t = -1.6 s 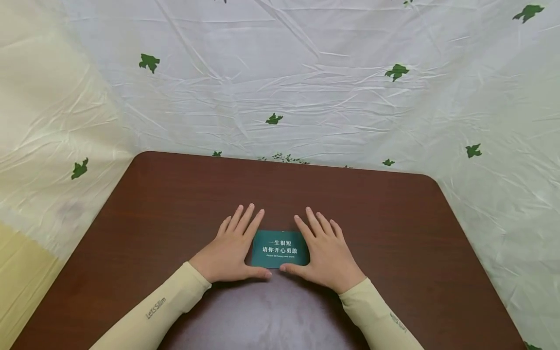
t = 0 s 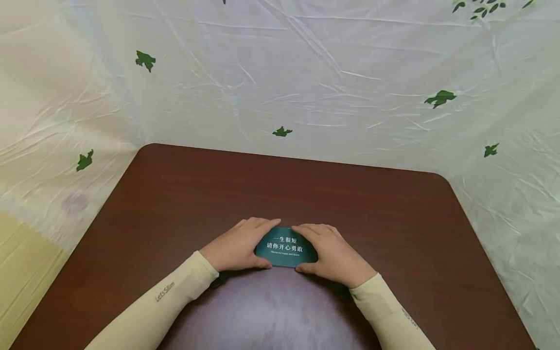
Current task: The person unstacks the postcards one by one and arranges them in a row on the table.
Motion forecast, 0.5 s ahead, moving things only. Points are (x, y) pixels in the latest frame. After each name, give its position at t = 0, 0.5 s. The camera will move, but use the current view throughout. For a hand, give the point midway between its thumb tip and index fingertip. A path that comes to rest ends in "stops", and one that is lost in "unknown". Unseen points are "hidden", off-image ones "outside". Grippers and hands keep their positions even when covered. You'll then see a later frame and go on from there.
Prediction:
teal postcard with two horizontal lines of text: (284, 247) (268, 233)
left hand: (286, 241) (271, 228)
right hand: (303, 247) (286, 233)

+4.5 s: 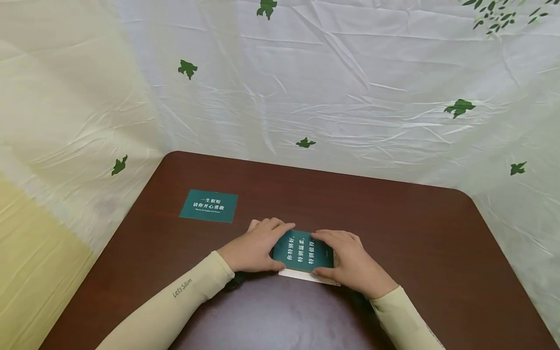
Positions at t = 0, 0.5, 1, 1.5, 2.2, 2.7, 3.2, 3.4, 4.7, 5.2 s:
teal postcard with three lines of text: (304, 251) (274, 219) (264, 212) (260, 212) (257, 212) (255, 212) (258, 202) stops
white postcard with red text: (307, 274) (307, 274) (307, 274) (307, 274) (307, 274) (307, 274) (307, 274) (310, 258) (313, 236) (314, 215)
left hand: (299, 243) (272, 212) (260, 205) (258, 206) (255, 207) (255, 206) (299, 237) (308, 254) (308, 232) (311, 212)
right hand: (319, 251) (291, 220) (278, 211) (276, 213) (273, 213) (272, 212) (310, 234) (323, 254) (327, 238) (327, 218)

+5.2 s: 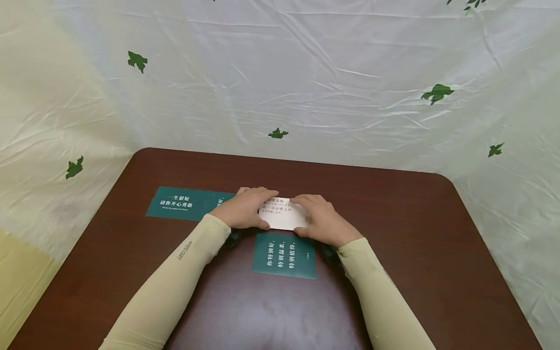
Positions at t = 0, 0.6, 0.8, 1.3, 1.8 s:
left hand: (285, 209) (282, 208) (281, 209) (281, 209) (290, 220)

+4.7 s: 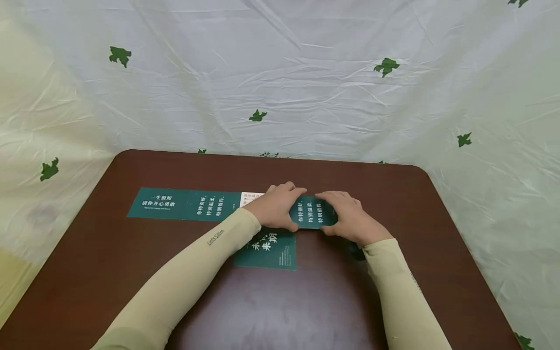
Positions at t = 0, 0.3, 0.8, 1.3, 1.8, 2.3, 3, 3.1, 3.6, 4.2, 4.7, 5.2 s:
teal postcard with three lines of text: (313, 213) (325, 205) (322, 206) (321, 207) (319, 205) (316, 209) stops
teal postcard with four large calligraphy characters: (266, 249) (266, 249) (266, 249) (266, 249) (266, 249) (266, 249) (266, 249) (266, 248) (265, 248) (264, 249) (265, 247) (285, 236)
right hand: (327, 212) (336, 206) (333, 207) (332, 207) (317, 203) (286, 245) (286, 249) (286, 249) (286, 249) (286, 249) (286, 248) (306, 237)

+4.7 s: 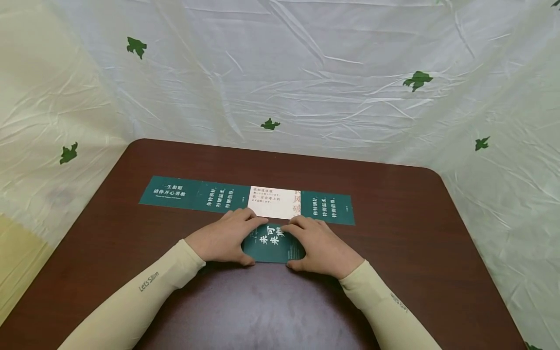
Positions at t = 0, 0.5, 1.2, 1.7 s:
teal postcard with four large calligraphy characters: (272, 242) (292, 232) (376, 210) (379, 210)
left hand: (272, 240) (292, 230) (374, 208) (377, 209)
right hand: (293, 244) (314, 234) (393, 211) (395, 212)

